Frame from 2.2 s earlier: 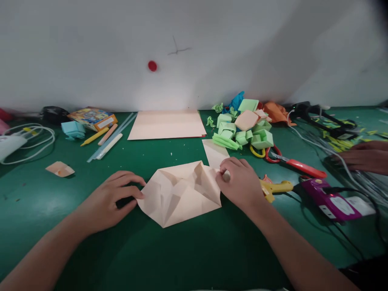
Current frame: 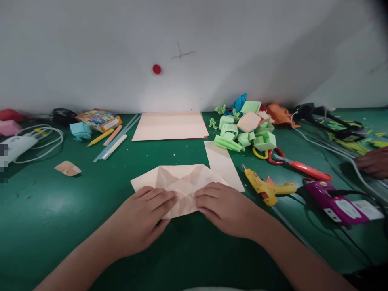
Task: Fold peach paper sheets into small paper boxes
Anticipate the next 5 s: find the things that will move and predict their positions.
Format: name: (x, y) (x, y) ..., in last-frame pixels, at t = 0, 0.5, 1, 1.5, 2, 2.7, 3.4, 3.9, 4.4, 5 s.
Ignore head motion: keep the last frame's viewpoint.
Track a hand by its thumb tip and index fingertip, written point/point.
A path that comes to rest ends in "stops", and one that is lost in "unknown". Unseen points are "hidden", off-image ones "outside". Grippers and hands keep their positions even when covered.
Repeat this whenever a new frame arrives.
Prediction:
creased peach origami paper: (183, 190) (182, 185) (182, 183) (182, 182) (181, 180) (179, 184) (189, 188) (193, 198) (192, 212) (189, 227)
left hand: (167, 217)/(181, 201) (161, 204)/(174, 196) (156, 191)/(167, 181) (176, 213)/(185, 193) (181, 228)/(184, 190) (150, 212)/(156, 187) (181, 180)/(175, 169) (182, 186)/(179, 183) (182, 204)/(193, 205) (152, 238)/(177, 220)
right hand: (200, 211)/(194, 210) (199, 201)/(188, 201) (206, 186)/(198, 180) (202, 186)/(195, 183) (190, 213)/(184, 188) (205, 208)/(202, 173) (233, 183)/(210, 172) (204, 186)/(201, 182) (201, 200)/(199, 202) (238, 230)/(206, 223)

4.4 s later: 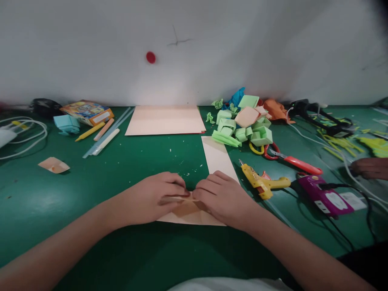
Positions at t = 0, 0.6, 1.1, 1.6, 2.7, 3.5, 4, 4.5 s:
creased peach origami paper: (189, 209) (186, 223) (186, 220) (192, 224) (196, 192) (202, 197) (204, 199) (200, 203)
left hand: (179, 201)/(190, 202) (148, 236)/(174, 217) (138, 225)/(156, 202) (154, 196)/(157, 194) (179, 153)/(174, 150) (188, 151)/(179, 154) (188, 151)/(182, 154) (189, 153)/(181, 157)
right hand: (199, 196)/(196, 198) (235, 224)/(203, 219) (242, 221)/(218, 214) (220, 207)/(206, 189) (207, 166)/(204, 164) (211, 169)/(199, 160) (216, 161)/(211, 162) (214, 164)/(213, 170)

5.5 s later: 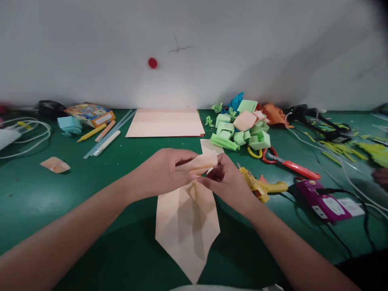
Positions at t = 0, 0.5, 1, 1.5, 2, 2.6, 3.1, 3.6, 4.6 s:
creased peach origami paper: (190, 212) (188, 215) (193, 216) (200, 202) (200, 209) (198, 214) (199, 213) (200, 212) (194, 218)
left hand: (196, 173)/(196, 173) (194, 172)/(205, 164) (191, 171)/(198, 164) (184, 172)/(182, 170) (188, 170)/(188, 174) (196, 180)/(196, 181) (180, 173)/(181, 169) (194, 177)/(190, 177) (194, 179)/(186, 166)
right hand: (198, 178)/(208, 167) (199, 181)/(199, 175) (202, 181)/(198, 182) (213, 169)/(213, 174) (208, 173)/(210, 178) (204, 180)/(203, 184) (204, 178)/(206, 183) (205, 179)/(206, 182) (202, 183)/(206, 187)

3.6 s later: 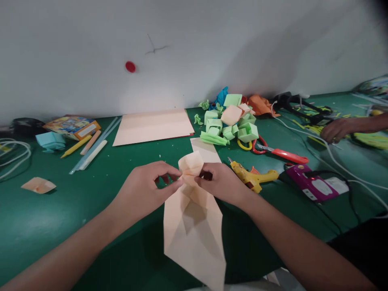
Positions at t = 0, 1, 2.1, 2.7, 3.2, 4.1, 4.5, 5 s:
creased peach origami paper: (193, 214) (188, 221) (192, 223) (187, 216) (185, 210) (190, 216) (188, 217) (188, 222)
left hand: (183, 179)/(180, 180) (184, 182)/(175, 169) (183, 184)/(181, 185) (180, 179)/(175, 183) (176, 174)/(175, 177) (183, 182)/(184, 179) (184, 183)/(185, 172) (181, 183)/(183, 183)
right hand: (196, 179)/(198, 183) (194, 184)/(198, 188) (194, 187)/(186, 181) (192, 182)/(186, 174) (193, 181)/(184, 168) (190, 182)/(187, 170) (190, 181)/(194, 180) (194, 185)/(194, 183)

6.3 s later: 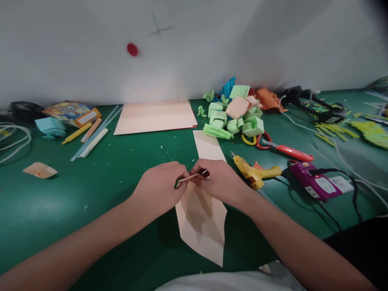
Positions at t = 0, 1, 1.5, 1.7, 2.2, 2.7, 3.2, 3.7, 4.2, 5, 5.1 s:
creased peach origami paper: (201, 213) (186, 215) (186, 202) (186, 197) (189, 202) (189, 204) (187, 202) (188, 201) (187, 200) (187, 196) (187, 196)
left hand: (184, 179)/(182, 184) (170, 182)/(174, 187) (170, 166)/(176, 166) (169, 161)/(180, 160) (181, 168)/(193, 164) (175, 167)/(192, 167) (180, 166)/(194, 165) (177, 169)/(195, 164) (177, 168)/(182, 174) (172, 161)/(183, 158) (173, 161)/(183, 158)
right hand: (195, 179)/(192, 178) (191, 179)/(193, 181) (193, 166)/(184, 155) (196, 158)/(177, 159) (191, 169)/(178, 163) (189, 168)/(176, 167) (190, 169)/(181, 165) (192, 168)/(183, 163) (192, 171)/(181, 165) (196, 166)/(186, 162) (196, 166)/(185, 162)

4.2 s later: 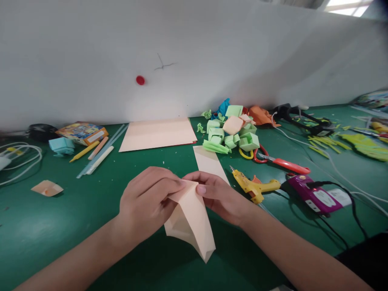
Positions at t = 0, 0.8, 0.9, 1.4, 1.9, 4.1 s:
creased peach origami paper: (190, 216) (190, 212) (190, 212) (191, 215) (187, 198) (199, 167)
left hand: (181, 185)/(185, 191) (176, 178)/(186, 175) (177, 178)/(185, 175) (175, 179)/(184, 182) (163, 175)/(158, 183) (185, 183)/(180, 188)
right hand: (194, 188)/(184, 181) (198, 183)/(188, 178) (198, 183)/(188, 178) (193, 181)/(184, 181) (195, 175)/(181, 174) (182, 196)/(195, 164)

